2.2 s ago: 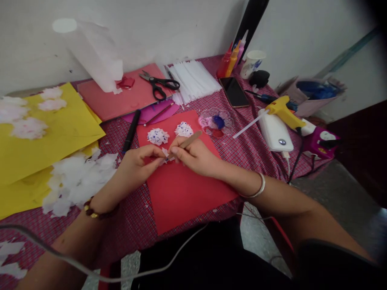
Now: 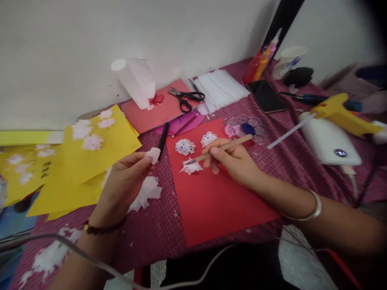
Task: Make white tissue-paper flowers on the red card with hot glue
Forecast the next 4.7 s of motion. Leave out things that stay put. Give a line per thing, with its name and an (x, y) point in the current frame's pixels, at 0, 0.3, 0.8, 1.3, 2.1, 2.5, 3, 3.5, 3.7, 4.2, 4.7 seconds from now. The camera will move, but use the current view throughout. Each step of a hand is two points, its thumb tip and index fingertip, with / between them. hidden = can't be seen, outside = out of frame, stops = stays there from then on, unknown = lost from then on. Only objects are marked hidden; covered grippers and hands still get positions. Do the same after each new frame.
wooden craft stick: (220, 150) (221, 156) (217, 156) (217, 158) (209, 153) (207, 159) (222, 140) (214, 147) (213, 148) (213, 148) (211, 154)
small white tissue piece: (154, 155) (180, 164) (179, 167) (178, 168) (191, 166) hidden hidden hidden hidden hidden hidden
left hand: (152, 157)/(151, 160) (182, 167)/(179, 164) (175, 164)/(178, 165) (185, 168)/(179, 169) (183, 166)/(188, 168) (178, 167)/(180, 154) (178, 171)/(183, 157) (144, 163)/(145, 165) (137, 161)/(140, 161) (147, 167)/(143, 177) (134, 196)/(143, 200)
right hand: (208, 148)/(204, 155) (207, 159)/(200, 162) (204, 158)/(198, 161) (203, 162)/(196, 164) (197, 164)/(197, 169) (197, 167)/(196, 170) (208, 144)/(207, 153) (201, 152)/(204, 160) (200, 152)/(203, 162) (202, 153)/(204, 163) (201, 162)/(200, 169)

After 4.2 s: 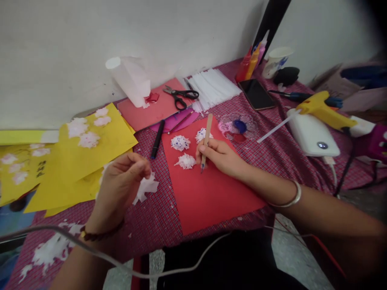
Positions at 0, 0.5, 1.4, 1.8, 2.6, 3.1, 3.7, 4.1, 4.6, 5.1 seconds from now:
wooden craft stick: (206, 142) (204, 147) (189, 177) (195, 156) (215, 149) (211, 146) (195, 145) (200, 139) (206, 136) (205, 143)
small white tissue piece: hidden hidden hidden hidden (181, 158) (181, 160) (161, 161) (183, 152) (183, 161) (185, 159)
left hand: (143, 161)/(139, 169) (131, 187)/(140, 190) (148, 166)/(149, 167) (138, 159)/(137, 165) (187, 164)/(184, 160) (180, 160)/(176, 159) (161, 163)/(160, 159) (179, 163)/(181, 157) (181, 164)/(185, 162) (180, 162)/(185, 165)
right hand: (196, 146)/(198, 157) (195, 155)/(194, 162) (189, 189)/(210, 187) (193, 169)/(197, 184) (195, 157)/(188, 159) (193, 151)/(190, 154) (173, 155)/(173, 153) (181, 139)/(178, 148) (192, 139)/(191, 147) (188, 152)/(189, 157)

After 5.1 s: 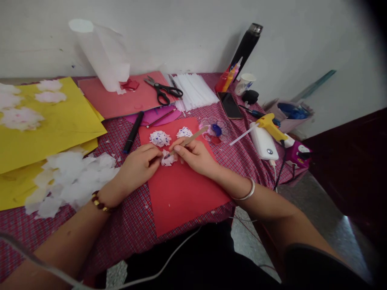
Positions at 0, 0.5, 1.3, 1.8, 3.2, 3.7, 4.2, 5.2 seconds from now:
wooden craft stick: (189, 139) (187, 138) (179, 152) hidden (189, 138) (190, 139) (186, 148) (192, 140)
small white tissue piece: hidden hidden hidden hidden hidden (95, 148) (154, 158) (164, 149)
left hand: (159, 159)/(164, 161) (158, 164)/(162, 164) (161, 156)/(162, 159) (161, 162)/(165, 154) (99, 169)/(112, 163) (106, 151)/(101, 155) (160, 164)/(156, 161) (164, 149)/(162, 146)
right hand: (172, 146)/(170, 153) (177, 139)/(176, 146) (165, 158)/(164, 162) (164, 164)/(163, 169) (174, 141)/(176, 150) (176, 141)/(175, 150) (172, 153)/(167, 153) (184, 136)/(175, 144)

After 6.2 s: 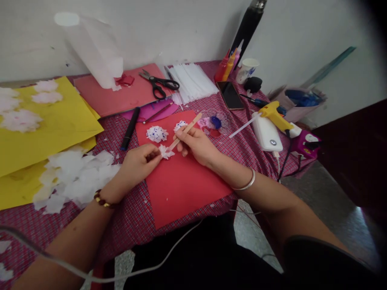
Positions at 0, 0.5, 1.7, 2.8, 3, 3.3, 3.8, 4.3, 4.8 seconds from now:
wooden craft stick: (184, 132) (178, 141) (185, 134) (186, 135) (186, 135) (186, 136) (186, 136) (186, 137) (181, 148)
left hand: (161, 157)/(161, 160) (162, 152)/(161, 157) (109, 177)/(115, 167) (88, 166)/(89, 168) (98, 166)/(98, 165) (108, 174)/(105, 165) (109, 174)/(107, 171) (82, 174)/(81, 177) (134, 160)/(125, 168)
right hand: (172, 130)/(177, 139) (164, 149)/(165, 156) (171, 136)/(174, 148) (171, 139)/(174, 149) (171, 139)/(174, 149) (171, 140)/(174, 151) (170, 140)/(174, 152) (171, 140)/(175, 152) (169, 153)/(161, 156)

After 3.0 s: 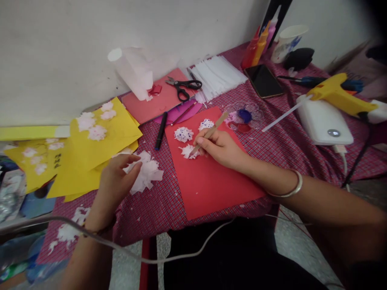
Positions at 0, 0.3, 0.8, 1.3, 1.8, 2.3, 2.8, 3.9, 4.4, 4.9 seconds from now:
wooden craft stick: (209, 134) (209, 134) (209, 135) (209, 135) (204, 147) (204, 144) (207, 142) (214, 125) (207, 133) (206, 137)
small white tissue piece: hidden hidden hidden hidden (168, 161) (174, 157) (174, 153) (196, 149) (194, 151) (193, 152)
left hand: (140, 163)/(140, 162) (148, 169)/(145, 162) (148, 170)/(147, 167) (131, 168)/(131, 171) (165, 158)/(159, 165) (173, 159)/(170, 152) (179, 157)/(179, 158) (196, 158)/(191, 155) (190, 151)/(190, 153) (190, 149)/(190, 151)
right hand: (195, 138)/(198, 148) (194, 139)/(198, 149) (194, 139)/(198, 150) (194, 140)/(199, 150) (192, 152)/(187, 155) (191, 150)/(185, 152) (191, 150)/(190, 148) (205, 120)/(206, 131) (194, 138)/(199, 147) (192, 140)/(200, 148)

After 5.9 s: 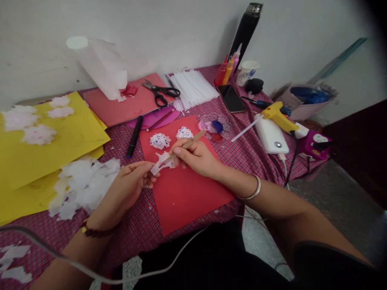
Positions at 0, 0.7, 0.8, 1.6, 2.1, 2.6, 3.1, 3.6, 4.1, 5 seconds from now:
wooden craft stick: (182, 148) (182, 148) (183, 148) (185, 143) (182, 148) (184, 145) (186, 141) (186, 141) (184, 149) (191, 138)
small white tissue strip: (156, 168) (155, 168) (155, 168) (168, 159) (165, 159) hidden hidden hidden hidden hidden
small white tissue piece: hidden hidden hidden hidden hidden hidden hidden hidden (156, 160) (158, 152)
left hand: (156, 165)/(157, 170) (155, 165)/(156, 166) (153, 165)/(156, 166) (159, 169)/(170, 160) (155, 163)/(162, 157) (171, 182)/(166, 149) (153, 170)/(152, 148) (140, 183)/(145, 184) (161, 167)/(158, 166) (159, 153)/(154, 153)
right hand: (172, 147)/(173, 158) (173, 147)/(173, 157) (173, 146)/(173, 156) (174, 138)/(178, 151) (168, 157)/(172, 163) (166, 164)/(166, 168) (177, 135)/(179, 145) (174, 140)/(177, 150) (170, 151)/(167, 156) (178, 140)/(173, 143)

